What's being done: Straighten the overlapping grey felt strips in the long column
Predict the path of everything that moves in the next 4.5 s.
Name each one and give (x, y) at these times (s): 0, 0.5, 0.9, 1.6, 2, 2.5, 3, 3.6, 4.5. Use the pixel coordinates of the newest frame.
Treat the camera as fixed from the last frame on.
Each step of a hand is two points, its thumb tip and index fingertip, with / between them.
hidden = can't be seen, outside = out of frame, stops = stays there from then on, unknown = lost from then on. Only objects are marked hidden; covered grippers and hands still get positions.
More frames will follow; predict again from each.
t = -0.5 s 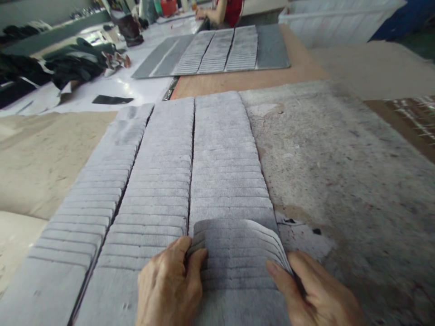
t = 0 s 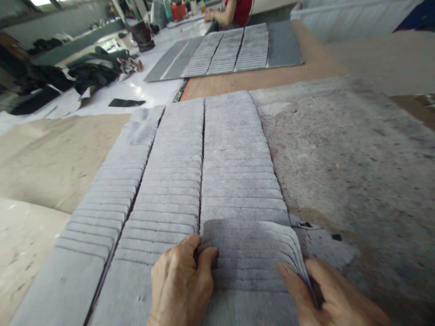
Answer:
bunch of overlapping grey felt strips: (250, 270) (246, 271) (245, 270) (247, 280) (246, 280) (250, 280) (250, 286) (251, 290) (251, 291)

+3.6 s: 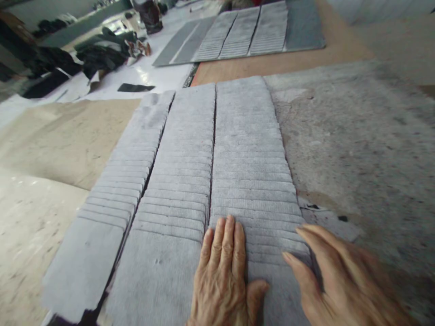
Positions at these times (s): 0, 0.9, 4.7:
bunch of overlapping grey felt strips: (260, 259) (260, 261) (255, 241)
left hand: (261, 277)/(241, 229) (258, 277)/(242, 230) (215, 209)/(216, 199)
right hand: (293, 250)/(302, 230) (289, 242)/(289, 229) (299, 228)/(301, 203)

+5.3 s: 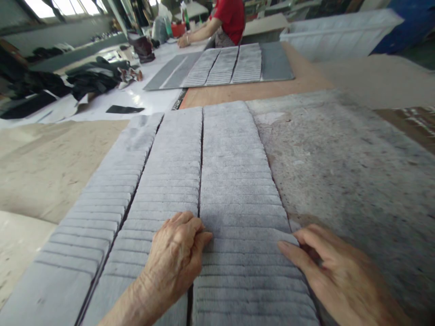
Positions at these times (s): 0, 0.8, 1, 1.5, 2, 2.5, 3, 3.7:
bunch of overlapping grey felt strips: (247, 270) (248, 272) (247, 272) (246, 270) (246, 274) (252, 287) (250, 297) (251, 300)
left hand: (202, 232)/(200, 247) (204, 229)/(203, 242) (204, 229)/(203, 239) (204, 228)/(202, 239) (200, 227)/(197, 224) outside/(244, 303) outside/(245, 301) outside/(249, 301)
right hand: (284, 240)/(299, 257) (283, 235)/(303, 258) (282, 236)/(299, 254) (280, 240)/(298, 254) (288, 236)/(299, 235) outside/(276, 285) (276, 281)/(280, 260) (292, 283)/(314, 323)

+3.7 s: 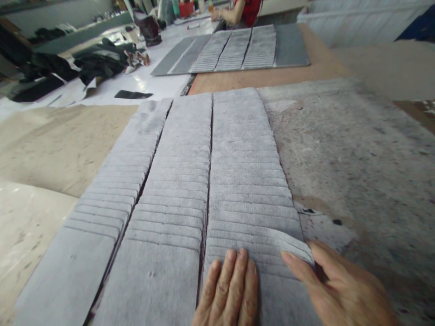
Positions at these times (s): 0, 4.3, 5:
bunch of overlapping grey felt strips: (257, 263) (262, 282) (261, 284)
left hand: (250, 298)/(254, 264) outside/(245, 300) outside/(245, 301)
right hand: (296, 248)/(312, 280) (290, 278)/(290, 256) (292, 280)/(286, 260)

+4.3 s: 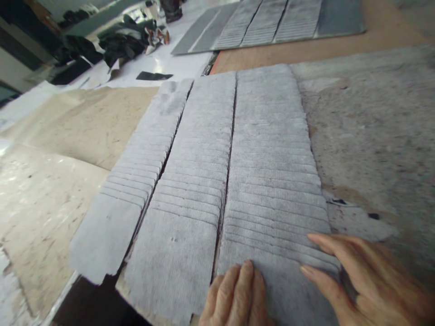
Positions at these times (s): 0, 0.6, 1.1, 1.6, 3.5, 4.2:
bunch of overlapping grey felt strips: (279, 261) (278, 263) (279, 264) (274, 266) (272, 260) (274, 274)
left hand: (255, 299)/(260, 274) (256, 302)/(259, 275) (235, 260)/(242, 227) (234, 246)/(226, 236) (223, 245)/(220, 254) (225, 239)/(222, 259)
right hand: (310, 262)/(312, 242) (314, 263)/(307, 245) (314, 257)/(314, 260) (319, 267)/(320, 267) (341, 281)/(328, 281) (334, 276)/(334, 289)

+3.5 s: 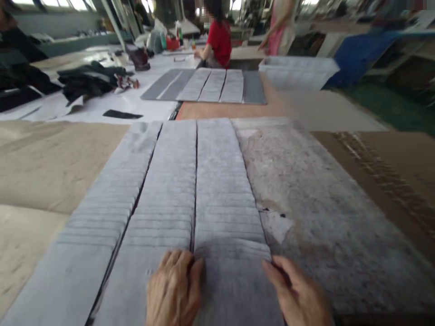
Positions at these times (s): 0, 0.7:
bunch of overlapping grey felt strips: (231, 266) (232, 276)

